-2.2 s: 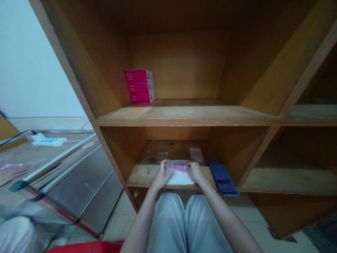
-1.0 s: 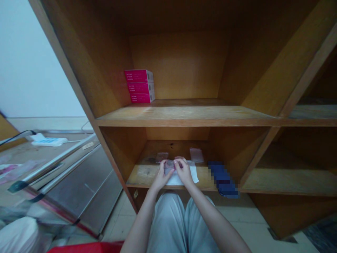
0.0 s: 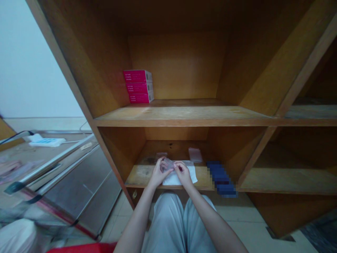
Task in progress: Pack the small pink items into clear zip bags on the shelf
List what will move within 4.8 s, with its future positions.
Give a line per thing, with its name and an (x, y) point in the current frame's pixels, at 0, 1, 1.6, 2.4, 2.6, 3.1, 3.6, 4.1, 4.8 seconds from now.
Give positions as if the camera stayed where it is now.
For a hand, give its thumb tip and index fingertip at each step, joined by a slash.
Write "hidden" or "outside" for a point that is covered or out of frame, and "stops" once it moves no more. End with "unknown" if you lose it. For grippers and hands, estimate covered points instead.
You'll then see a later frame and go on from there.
clear zip bag with pink items: (168, 166) (170, 174) (171, 175) (171, 178) stops
left hand: (172, 170)/(166, 158) (168, 166)/(168, 167) (168, 167)/(167, 169) stops

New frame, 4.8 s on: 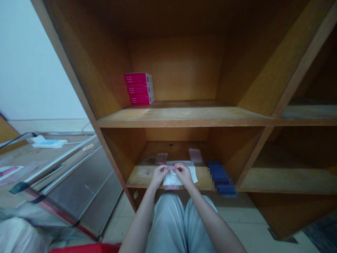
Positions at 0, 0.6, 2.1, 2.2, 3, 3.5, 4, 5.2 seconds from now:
clear zip bag with pink items: (172, 179) (171, 176) (169, 175) (168, 174) (161, 157) hidden hidden (163, 158)
left hand: (170, 170)/(169, 171) (169, 168)/(169, 168) (165, 166)/(166, 167) (163, 165)/(165, 167) (157, 153)/(156, 152) unknown

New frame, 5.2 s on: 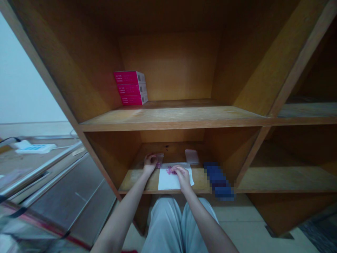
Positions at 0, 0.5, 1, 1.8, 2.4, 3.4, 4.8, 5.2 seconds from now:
clear zip bag: hidden hidden hidden (191, 156) (191, 156) (190, 157) (163, 169) (168, 174)
left hand: (156, 159)/(156, 157) (149, 164)/(147, 161) (156, 168)/(154, 164) (157, 169)/(155, 165) (157, 169)/(156, 165) (157, 169)/(156, 165) (158, 165)/(153, 162) (164, 169)/(163, 166)
right hand: (175, 169)/(174, 174) (175, 169)/(173, 172) (183, 163)/(180, 162) (187, 160)/(192, 155) (188, 160)/(189, 157) (195, 160)/(193, 154) (171, 176)/(166, 176) (176, 168)/(173, 169)

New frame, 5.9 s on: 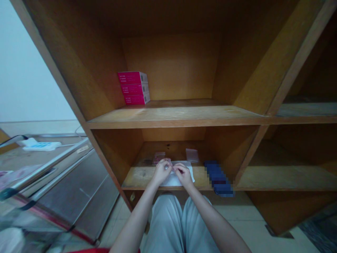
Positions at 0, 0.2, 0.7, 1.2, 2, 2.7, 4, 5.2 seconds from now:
clear zip bag: (171, 173) (172, 173) (172, 175) (173, 174) (175, 171) (175, 175) (165, 169) (161, 169)
left hand: (171, 166)/(172, 168) (171, 167)/(172, 169) (172, 169)/(173, 171) (172, 170)/(172, 172) (173, 169)/(173, 173) (174, 170)/(175, 172) (163, 175)/(164, 167) (162, 174)/(163, 166)
right hand: (175, 169)/(172, 170) (175, 169)/(172, 170) (175, 169)/(173, 170) (176, 170)/(174, 171) (176, 167)/(178, 168) (175, 168)/(172, 166) (179, 166)/(177, 167) (185, 169)/(182, 172)

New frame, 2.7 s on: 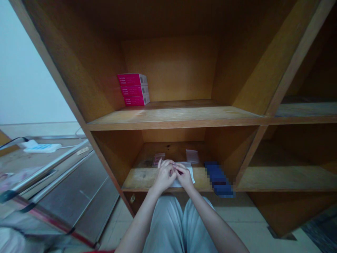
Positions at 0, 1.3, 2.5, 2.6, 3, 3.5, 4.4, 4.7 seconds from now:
clear zip bag: (175, 176) (165, 170) (161, 170) stops
left hand: (174, 171)/(175, 173) (164, 176)/(164, 168) (162, 175)/(163, 167) (162, 174)/(163, 167) (164, 170)/(163, 166) stops
right hand: (175, 169)/(172, 167) (179, 167)/(177, 168) (185, 170)/(182, 173) (185, 169)/(182, 173) (173, 159)/(172, 160) (172, 161)/(170, 162) (185, 169)/(183, 172) (185, 169)/(183, 172)

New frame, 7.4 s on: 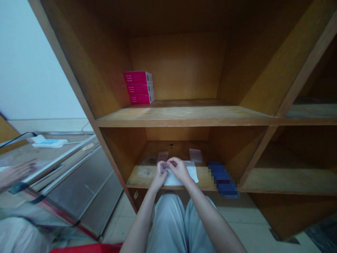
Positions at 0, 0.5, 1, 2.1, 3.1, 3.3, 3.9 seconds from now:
right hand: (170, 163)/(167, 163) (187, 165)/(183, 165) (186, 165)/(184, 165) (170, 161)/(168, 163) (187, 165)/(184, 165) (183, 161)/(180, 161) (178, 160)/(176, 161)

